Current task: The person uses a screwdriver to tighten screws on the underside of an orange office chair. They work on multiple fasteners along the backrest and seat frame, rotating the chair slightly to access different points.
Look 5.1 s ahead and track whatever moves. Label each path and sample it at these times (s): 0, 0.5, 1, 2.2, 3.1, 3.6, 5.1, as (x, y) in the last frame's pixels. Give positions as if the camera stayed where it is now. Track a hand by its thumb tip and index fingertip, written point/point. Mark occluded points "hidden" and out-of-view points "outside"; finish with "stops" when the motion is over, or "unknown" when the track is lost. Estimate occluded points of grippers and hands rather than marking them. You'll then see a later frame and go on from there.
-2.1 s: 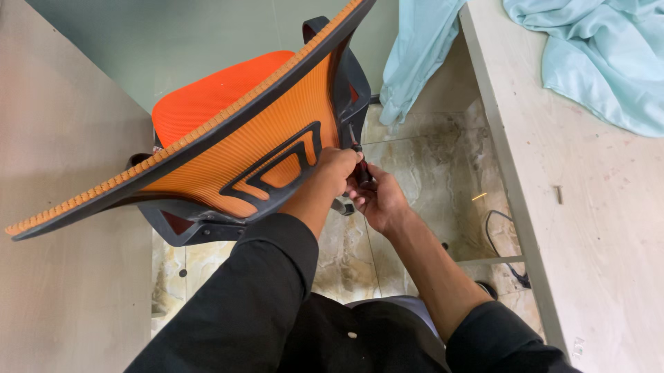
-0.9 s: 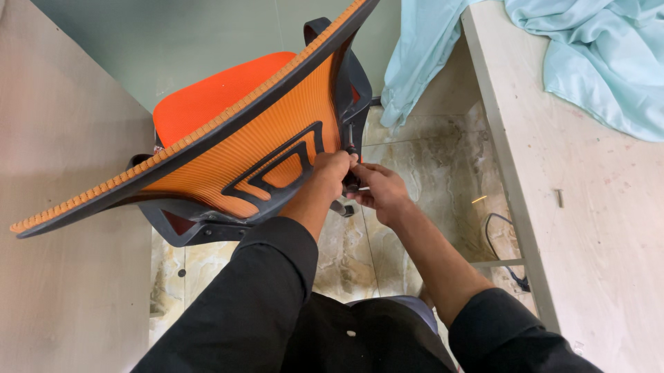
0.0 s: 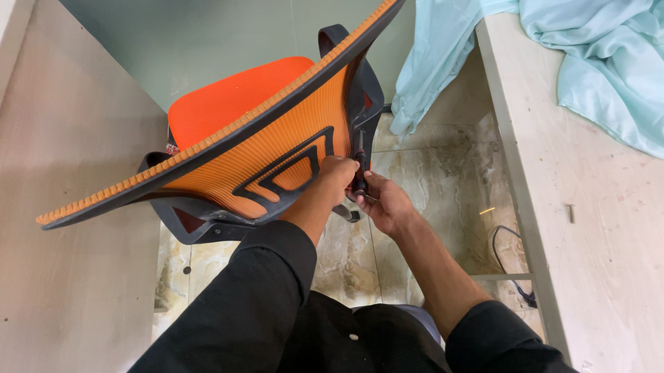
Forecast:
left hand: (358, 160)/(359, 167) (369, 166)/(371, 169) (368, 158)/(365, 165) (375, 167)/(369, 174) (373, 161)/(369, 166) (367, 151)/(368, 164) (365, 161)/(360, 167)
right hand: (368, 172)/(357, 173) (358, 177)/(361, 162) (357, 179)/(370, 175) (359, 190)/(376, 191) (368, 173)/(380, 168) (362, 176)/(368, 180) (359, 175)/(366, 175)

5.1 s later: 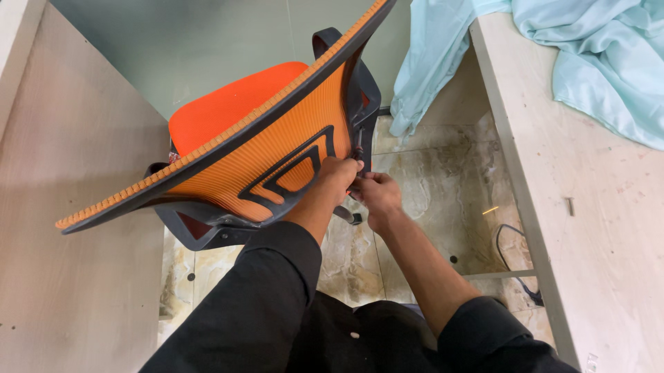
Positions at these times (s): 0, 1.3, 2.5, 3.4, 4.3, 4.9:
right hand: (355, 176)/(361, 175) (358, 167)/(360, 168) (361, 172)/(357, 182) (358, 170)/(368, 163) (355, 178)/(364, 184) (359, 172)/(360, 178)

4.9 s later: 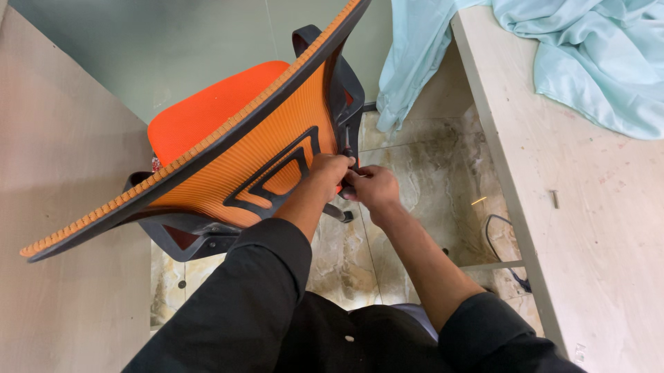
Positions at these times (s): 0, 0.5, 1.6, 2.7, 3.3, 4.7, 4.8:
red and black screwdriver: (349, 161) (347, 166) (345, 164) (350, 164) (348, 164) (357, 168) (357, 173)
left hand: (352, 157)/(352, 163) (343, 158)/(344, 163) (342, 153)/(340, 160) (354, 168)/(342, 171) (352, 155)/(349, 162) (346, 165)/(350, 167) (332, 181)/(332, 181)
right hand: (349, 172)/(350, 178) (355, 173)/(348, 178) (355, 167)/(341, 179) (343, 181)/(352, 179) (337, 179)/(354, 166) (355, 176)/(350, 179) (353, 185)/(350, 186)

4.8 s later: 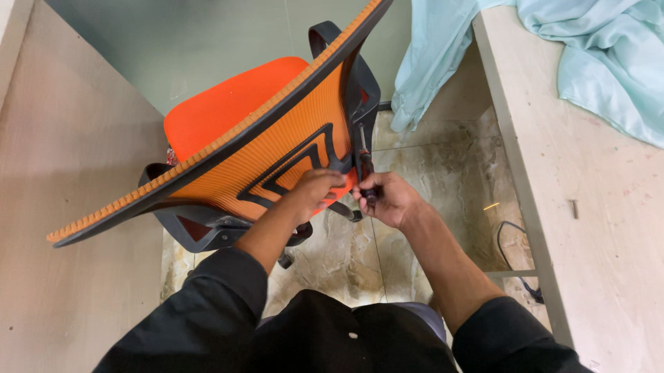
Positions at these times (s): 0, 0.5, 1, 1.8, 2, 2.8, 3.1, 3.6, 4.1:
orange office chair: (276, 142) (265, 165) (258, 172) (266, 173) (269, 170) (278, 166) (288, 162) stops
red and black screwdriver: (367, 172) (322, 211) (304, 227) (288, 247) (283, 245) (313, 246) (344, 236) (320, 258) (294, 253)
left hand: (342, 179)/(341, 179) (207, 232)/(188, 233) (223, 220)/(202, 210) (223, 215)/(196, 199) (225, 214)/(208, 208) (273, 243)/(267, 232) (291, 267)/(296, 235) (277, 262)/(282, 240) (279, 263)/(279, 240)
right hand: (363, 183)/(360, 185) (311, 234)/(312, 233) (294, 251)/(294, 250) (291, 273)/(302, 271) (289, 273)/(297, 268) (303, 256)/(316, 263) (333, 241)/(337, 247) (308, 255)/(311, 265) (286, 262)/(285, 270)

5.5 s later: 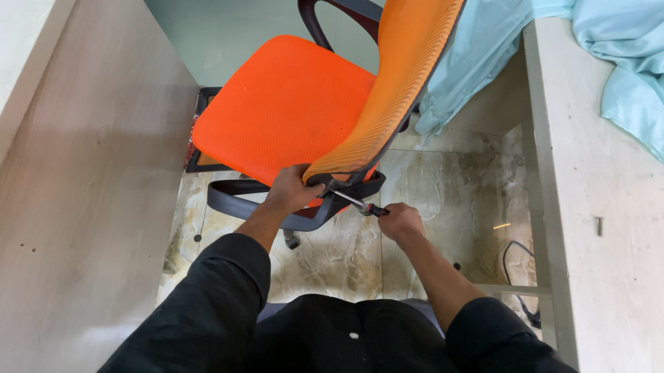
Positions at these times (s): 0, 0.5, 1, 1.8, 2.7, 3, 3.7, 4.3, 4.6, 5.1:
orange office chair: (327, 122) (324, 122) (322, 129) (316, 124) (316, 122) (318, 121) (318, 119) (316, 119) stops
red and black screwdriver: (364, 206) (340, 207) (349, 210) (337, 224) (331, 222) (332, 220) (339, 214) stops
left hand: (321, 186)/(316, 171) (292, 194)/(283, 181) (291, 220)/(289, 208) (286, 212)/(285, 201) (290, 223)/(289, 202) (293, 222)/(289, 201) (326, 219)/(331, 210) (337, 222)/(331, 209) (332, 226)/(334, 211) (332, 219)/(331, 206)
right hand: (386, 217)/(383, 214) (351, 226)/(354, 217) (359, 228)/(364, 224) (351, 241)/(354, 239) (342, 238)/(343, 236) (346, 239)/(346, 231) (352, 197)/(341, 213) (355, 201)/(347, 216) (344, 226)/(341, 212) (345, 217)/(341, 218)

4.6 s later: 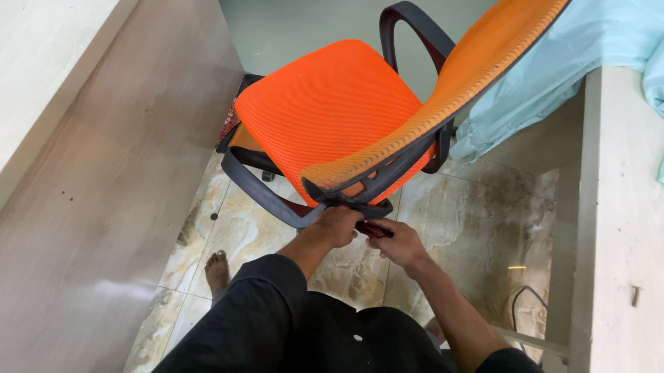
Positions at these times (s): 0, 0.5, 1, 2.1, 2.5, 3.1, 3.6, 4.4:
red and black screwdriver: (366, 228) (365, 227) (367, 222) (362, 206) (360, 204) (349, 207) (350, 208) (359, 214)
left hand: (355, 237)/(359, 223) (356, 231)/(358, 217) (363, 230)/(357, 221) (358, 219)/(355, 199) (356, 213)/(354, 197) (349, 220)/(350, 205) stops
right hand: (369, 241)/(368, 226) (371, 232)/(366, 231) (375, 227)/(371, 230) (371, 201)/(372, 214) (372, 192)/(364, 211) (377, 221)/(359, 209) (365, 193)/(369, 221) (362, 217)/(365, 208)

